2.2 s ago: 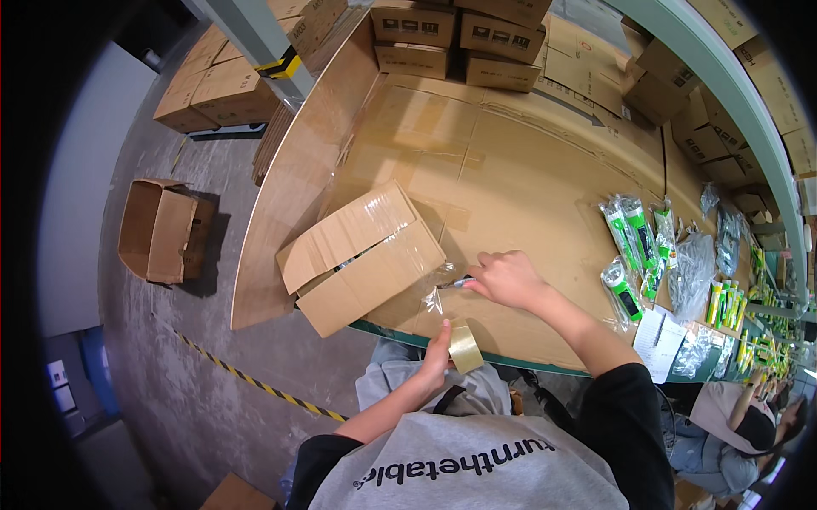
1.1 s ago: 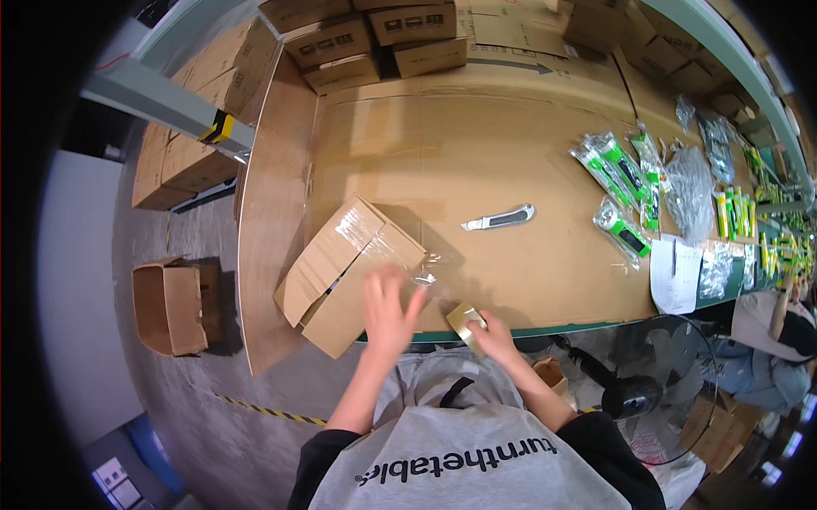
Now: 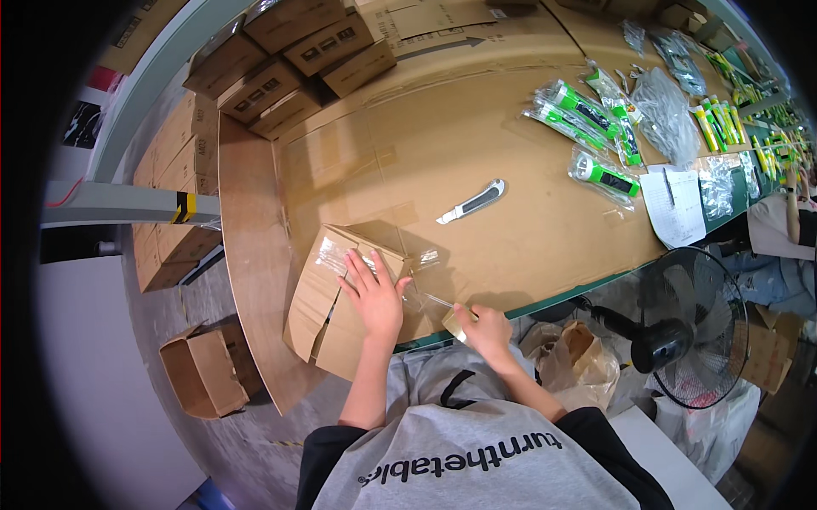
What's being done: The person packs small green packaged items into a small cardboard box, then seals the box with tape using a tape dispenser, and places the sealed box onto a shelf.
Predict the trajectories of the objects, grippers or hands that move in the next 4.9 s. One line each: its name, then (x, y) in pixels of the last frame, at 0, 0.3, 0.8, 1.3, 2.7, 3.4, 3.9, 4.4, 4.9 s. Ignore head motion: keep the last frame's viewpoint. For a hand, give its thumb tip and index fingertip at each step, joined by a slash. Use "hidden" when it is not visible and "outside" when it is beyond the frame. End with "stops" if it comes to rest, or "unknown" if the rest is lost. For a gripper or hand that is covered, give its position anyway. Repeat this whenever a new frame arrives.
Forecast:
small cardboard box: (342, 300) (342, 300) (342, 300) (342, 300) (380, 295) (373, 295) stops
roll of clear packing tape: (460, 324) (478, 331) (506, 342) (534, 335) (480, 363) (458, 468) (473, 484) (479, 476) (490, 481)

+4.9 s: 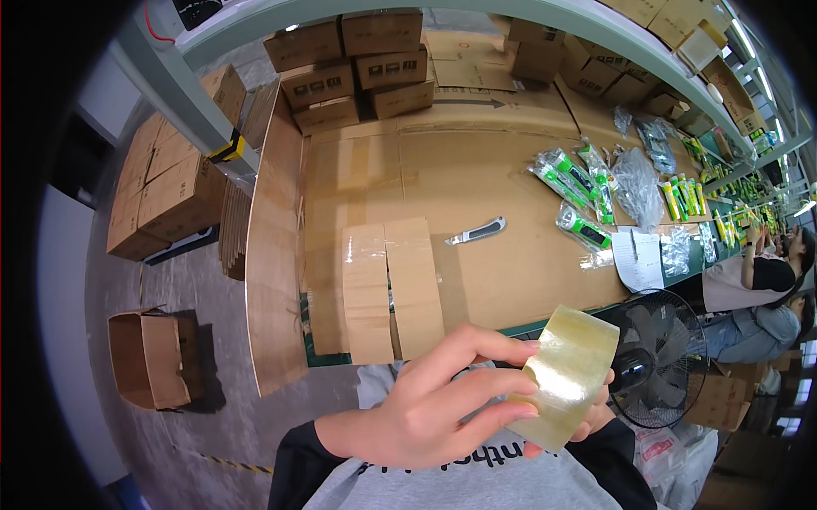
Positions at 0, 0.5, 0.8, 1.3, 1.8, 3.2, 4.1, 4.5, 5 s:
roll of clear packing tape: (564, 377) (561, 372) (555, 372) (552, 379) (553, 380) (523, 384) (514, 373) (499, 367) (461, 391)
left hand: (527, 412)/(529, 386) (524, 404)/(523, 365) (519, 397)/(518, 371) (516, 393)/(519, 374) (512, 387)/(518, 372) (478, 365)/(484, 365) (476, 362)/(475, 356) (464, 358)/(457, 354) (415, 396)/(405, 399)
right hand: (518, 453)/(542, 401) (518, 449)/(549, 401) (516, 449)/(538, 405) (510, 454)/(549, 411) (515, 440)/(547, 410) (496, 431)/(530, 412) (496, 412)/(523, 398) (503, 380)/(510, 366) (464, 399)/(479, 387)

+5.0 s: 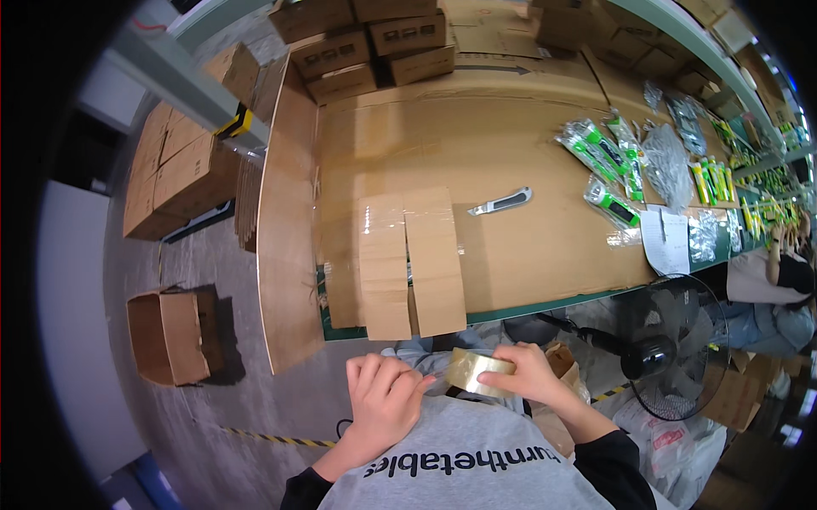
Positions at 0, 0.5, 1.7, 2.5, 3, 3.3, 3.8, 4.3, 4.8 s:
roll of clear packing tape: (479, 372) (457, 378) (394, 332) (401, 331) (407, 327) (430, 316) (452, 316) (486, 314) (494, 323)
left hand: (430, 379)/(419, 382) (349, 385)/(335, 392) (385, 311)/(387, 318) (381, 326)/(368, 310) (408, 359)/(387, 349) (477, 313)/(458, 307) (463, 308)/(443, 315) (460, 320)/(436, 325) (453, 327)/(436, 326)
right hand: (482, 381)/(498, 369) (482, 408)/(488, 378) (384, 340)/(409, 313) (392, 342)/(414, 312) (396, 330)/(414, 310) (426, 318)/(434, 305) (447, 314)/(449, 298) (470, 300)/(478, 293) (482, 313)/(493, 308)

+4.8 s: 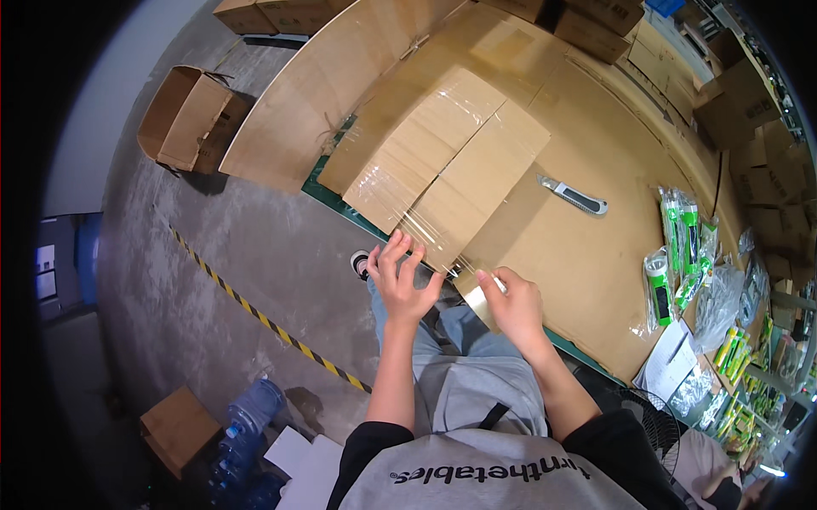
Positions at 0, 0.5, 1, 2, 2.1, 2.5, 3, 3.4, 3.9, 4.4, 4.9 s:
roll of clear packing tape: (483, 296) (482, 288) (483, 290) (471, 285) (471, 283) (484, 280) (488, 280) (491, 279) (480, 270) (482, 273) (478, 283)
grey and black utility knife: (574, 196) (574, 196) (574, 196) (574, 196) (574, 196) (574, 196) (574, 196) (574, 196) (574, 196) (568, 192) (547, 234)
left hand: (437, 267)/(423, 250) (438, 265)/(421, 250) (446, 263)/(420, 246) (434, 271)/(414, 249) (434, 267)/(420, 240) (476, 242)/(471, 190) (462, 240)/(450, 181) (454, 253)/(443, 203) (451, 249)/(449, 198) (485, 275)/(483, 273) (487, 289)/(486, 279)
right hand: (480, 274)/(493, 280) (477, 270)/(489, 276) (479, 280)/(492, 282) (463, 264)/(485, 278) (464, 259)/(484, 276) (478, 285)/(496, 273) (474, 272)/(491, 277) (455, 262)/(458, 263) (468, 298)/(494, 249) (573, 203)/(590, 177) (559, 252)/(559, 227)

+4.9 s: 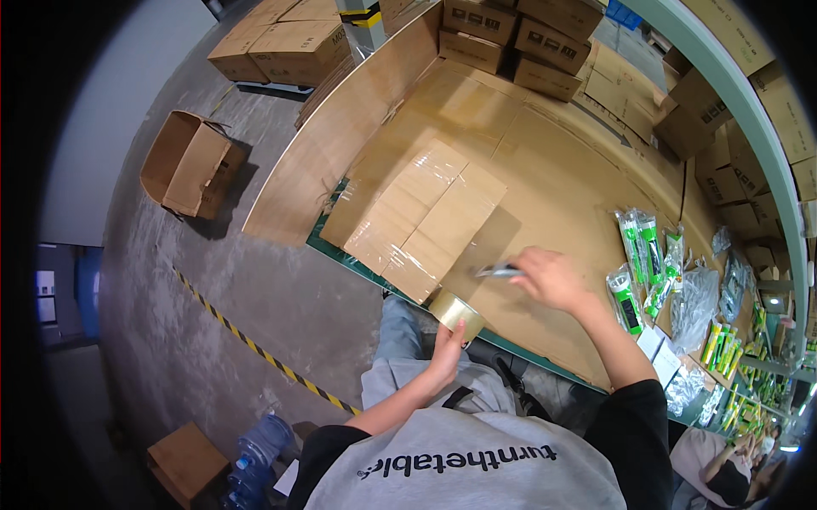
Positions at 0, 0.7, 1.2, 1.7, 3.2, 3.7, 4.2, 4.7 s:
roll of clear packing tape: (456, 315) (463, 316) (459, 315) (454, 315) (511, 352) (521, 374) (524, 383) (510, 324)
grey and black utility knife: (506, 270) (492, 260) (565, 242) stops
left hand: (462, 319)/(463, 311) (473, 327)/(472, 320) (463, 336)/(465, 333) (428, 296)/(433, 297) (428, 284)/(406, 268) (439, 299)/(415, 283) (401, 311)/(367, 295) (376, 260)/(343, 234)
right hand: (514, 284)/(514, 264) (497, 264)/(502, 255) (462, 330)/(467, 319) (460, 323)/(470, 312) (514, 357)/(523, 347) (523, 378)/(531, 371) (528, 387)/(535, 379) (543, 319)/(537, 315)

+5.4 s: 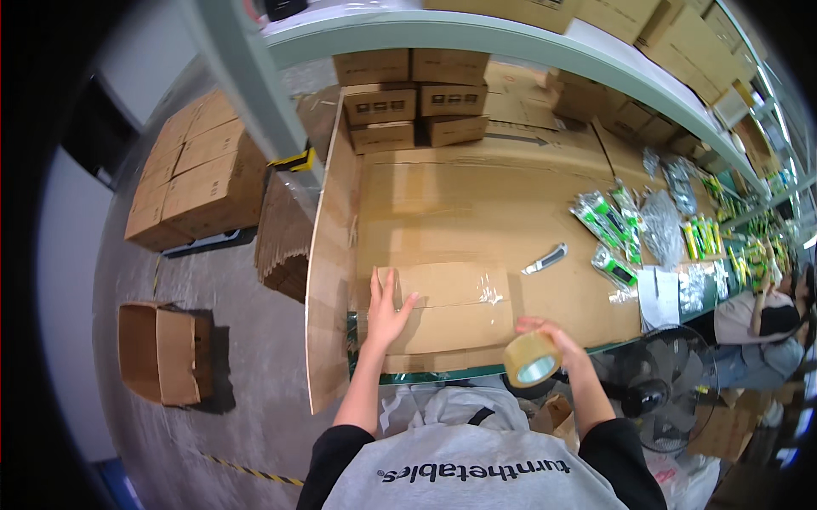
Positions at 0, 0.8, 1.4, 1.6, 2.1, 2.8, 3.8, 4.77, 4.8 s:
roll of clear packing tape: (532, 360) (570, 388) (609, 385) (611, 378) (587, 340) (532, 278) (487, 324) (442, 306) (438, 307)
left hand: (414, 295)/(394, 269) (545, 402)/(544, 352) (578, 412)/(591, 381) (577, 398)/(583, 387) (554, 326)/(556, 327) (489, 274)/(491, 276) (453, 297)/(462, 262) (372, 302)/(368, 297) (373, 301)/(369, 297)
right hand: (538, 330)/(522, 320) (611, 366)/(603, 369) (635, 408)/(639, 404) (633, 403)/(637, 399) (605, 346)/(606, 345) (545, 263)/(549, 264) (518, 350)/(498, 320) (445, 303)/(456, 291) (437, 304)/(450, 291)

